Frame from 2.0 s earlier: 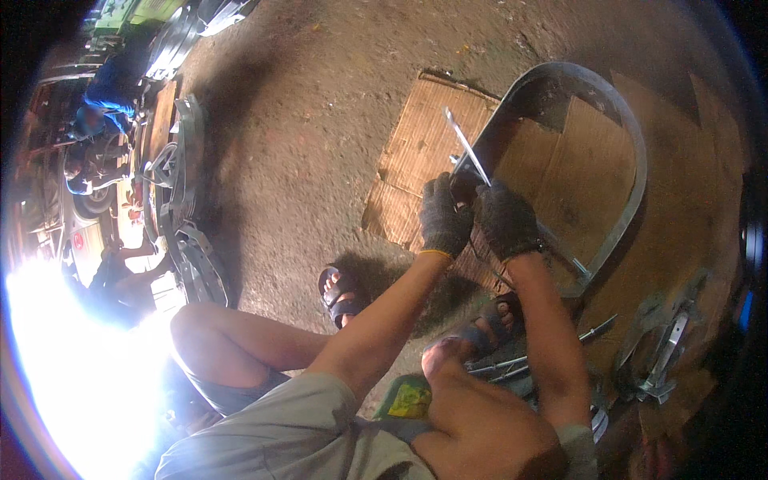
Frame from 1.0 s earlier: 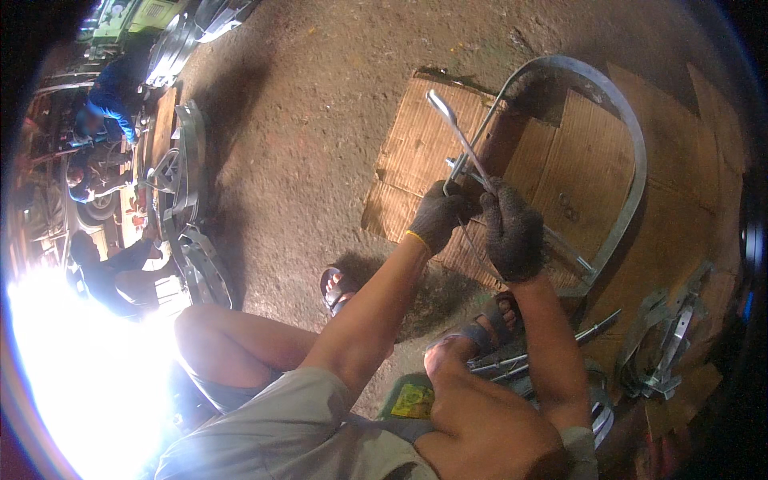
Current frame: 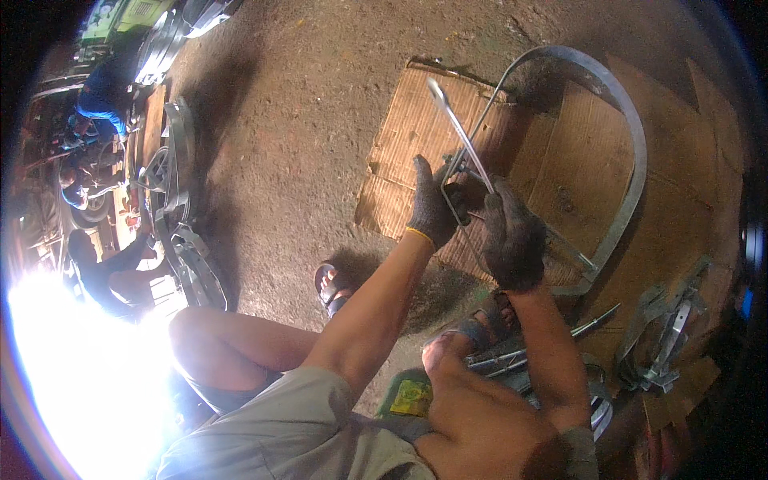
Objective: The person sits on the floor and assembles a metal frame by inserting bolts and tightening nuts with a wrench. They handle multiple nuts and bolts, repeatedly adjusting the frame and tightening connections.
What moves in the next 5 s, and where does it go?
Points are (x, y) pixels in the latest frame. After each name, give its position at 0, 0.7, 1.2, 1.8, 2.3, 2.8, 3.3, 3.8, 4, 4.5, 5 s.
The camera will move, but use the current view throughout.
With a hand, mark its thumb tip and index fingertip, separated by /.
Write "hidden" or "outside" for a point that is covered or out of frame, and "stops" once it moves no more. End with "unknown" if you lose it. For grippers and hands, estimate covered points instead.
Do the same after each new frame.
D-shaped metal frame with cross bolt: (547, 170) (544, 169) (548, 179) (545, 180) (551, 176) (637, 139) (306, 294) (344, 314) (340, 270) (361, 201) (357, 182)
silver open-ended wrench: (469, 149) (479, 190) (613, 297) (609, 258) (575, 298) (631, 319) hidden (626, 239) (523, 179) (590, 82) (464, 2)
left hand: (415, 155)/(464, 158) (423, 155)/(453, 163) (449, 145)/(457, 160) (454, 186)/(427, 169) (554, 298)/(549, 282) (611, 260)/(614, 226) (355, 71)/outside (456, 238)/(487, 129) (404, 170)/(433, 76) outside outside
right hand: (486, 201)/(488, 185) (485, 237)/(494, 223) (587, 324)/(592, 317) (599, 282)/(602, 280) (554, 304)/(555, 302) (605, 327)/(608, 316) unknown

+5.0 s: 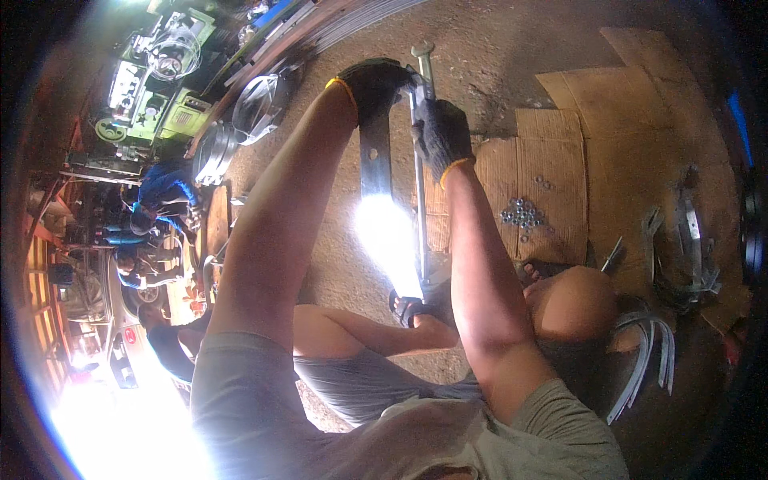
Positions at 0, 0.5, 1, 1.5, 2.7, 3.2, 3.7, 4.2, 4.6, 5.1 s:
D-shaped metal frame with cross bolt: (410, 192) (412, 190) (409, 191) (402, 196) (405, 197) (411, 193) (419, 184) (426, 170) (439, 160) (436, 156)
silver open-ended wrench: (431, 98) (429, 100) (421, 102) (437, 101) (443, 101) (472, 111) (618, 87) (646, 129) (617, 134) (603, 137)
left hand: (394, 93)/(410, 85) (397, 89)/(408, 84) (387, 94)/(402, 88) (384, 100)/(391, 96) (377, 107)/(385, 100) (366, 82)/(339, 70) (417, 131)/(365, 100) (411, 99)/(372, 87) (422, 85)/(381, 74) (416, 82)/(376, 72)
right hand: (420, 117)/(424, 115) (427, 116)/(433, 111) (417, 118)/(422, 115) (438, 104)/(441, 103) (431, 100)/(438, 94) (460, 120)/(465, 118) (582, 68)/(550, 54) (632, 113)/(615, 112) (611, 115)/(592, 119) (589, 123)/(569, 130)

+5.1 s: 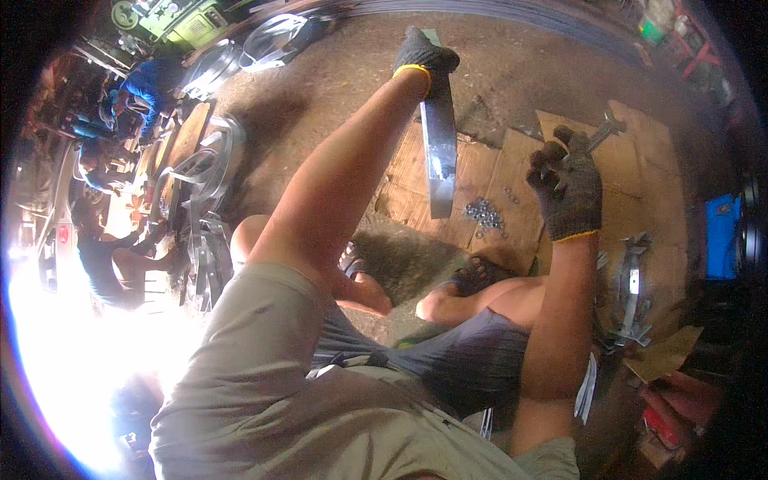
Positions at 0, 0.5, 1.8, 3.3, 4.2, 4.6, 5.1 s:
silver open-ended wrench: (584, 149) (570, 163) (530, 150) (500, 159) (470, 191) (479, 192) (501, 195)
left hand: (450, 63)/(420, 42) (440, 54)/(411, 42) (445, 70)/(424, 26) (435, 143)/(451, 102) (430, 137)/(444, 98) (429, 139)/(441, 99) (436, 117)/(444, 90)
right hand: (577, 136)/(560, 135) (562, 149)/(557, 148) (523, 141)/(520, 148) (498, 167)/(494, 163) (478, 192)/(473, 200) (485, 191)/(480, 196) (496, 193)/(492, 199)

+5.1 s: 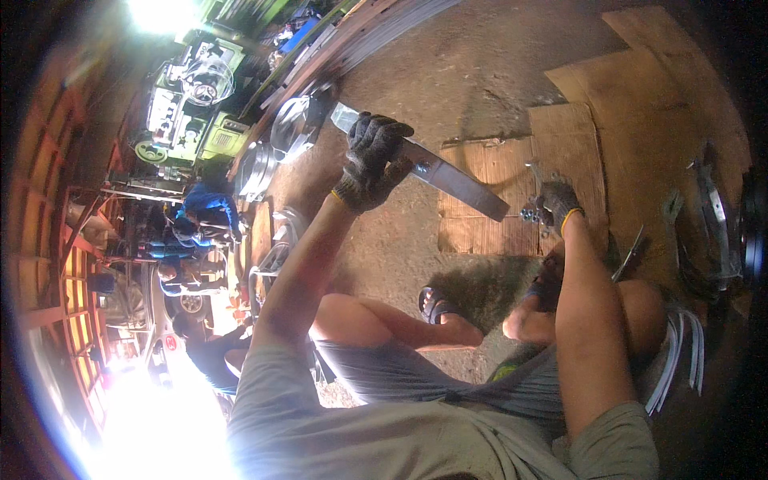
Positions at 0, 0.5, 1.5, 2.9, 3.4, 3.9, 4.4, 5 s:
D-shaped metal frame with cross bolt: (421, 163) (403, 168) (427, 170) (394, 208) (389, 208) (389, 205) (387, 202) (385, 196)
silver open-ended wrench: (540, 188) (524, 119) (538, 136) (357, 287) (363, 286) (376, 262) (363, 244) (374, 270)
left hand: (413, 166)/(405, 137) (395, 177)/(390, 163) (377, 181)/(363, 179) (369, 219)/(356, 186) (358, 220)/(348, 197) (361, 210)/(348, 187) (359, 209)/(349, 190) (353, 200)/(342, 177)
right hand: (534, 189)/(533, 197) (503, 138)/(507, 130) (534, 119)/(524, 126) (354, 296)/(356, 287) (364, 300)/(361, 293) (363, 262)/(364, 259) (359, 258)/(347, 246) (373, 286)/(364, 273)

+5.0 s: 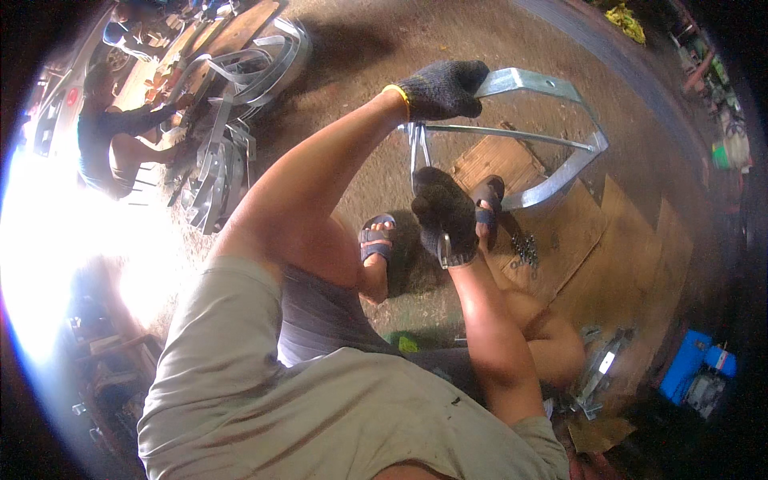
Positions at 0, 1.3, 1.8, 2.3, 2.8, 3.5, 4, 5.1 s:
D-shaped metal frame with cross bolt: (506, 140) (499, 133) (495, 125) (494, 118) stops
silver open-ended wrench: (433, 190) (473, 147) (475, 110) (440, 168) (434, 166) (464, 146) (629, 140) (594, 176)
left hand: (477, 109)/(482, 77) (496, 68)/(489, 79) (481, 56)/(474, 68) (480, 49)/(477, 54) (480, 49)/(478, 51) (485, 61)/(474, 59) (466, 73)/(461, 59) (454, 72)/(457, 56)
right hand: (416, 203)/(417, 181) (453, 123)/(443, 141) (477, 70)/(454, 92) (427, 170)/(428, 165) (416, 187)/(421, 174) (438, 128)/(439, 124) (636, 122)/(626, 143) (590, 171)/(582, 172)

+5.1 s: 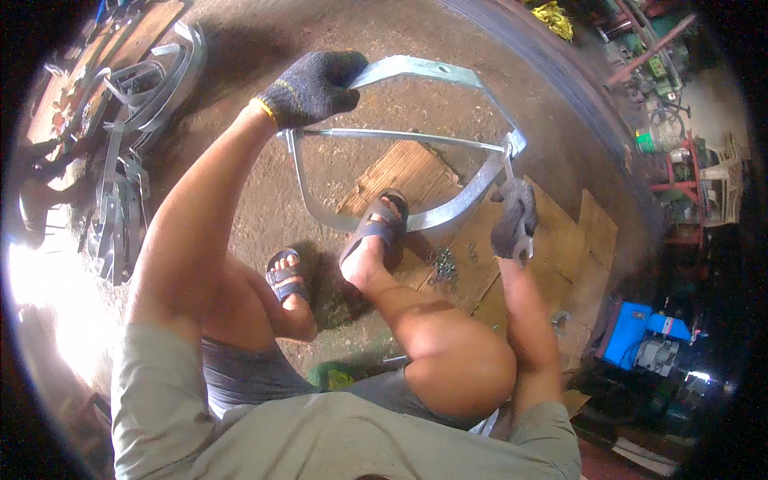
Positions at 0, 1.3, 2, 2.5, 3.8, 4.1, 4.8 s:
silver open-ended wrench: (516, 202) (547, 188) (550, 190) (548, 188) (358, 172) (386, 127) (329, 201)
left hand: (355, 96)/(361, 74) (338, 95)/(346, 61) (348, 90)/(356, 60) (342, 87)/(349, 58) (400, 102)/(397, 83) (399, 78)/(391, 80) (398, 73)/(392, 74)
right hand: (512, 199)/(502, 196) (533, 174)/(523, 183) (550, 173)/(534, 186) (531, 181)/(524, 185) (328, 162)/(331, 165) (370, 93)/(350, 101) (302, 236)/(313, 222)

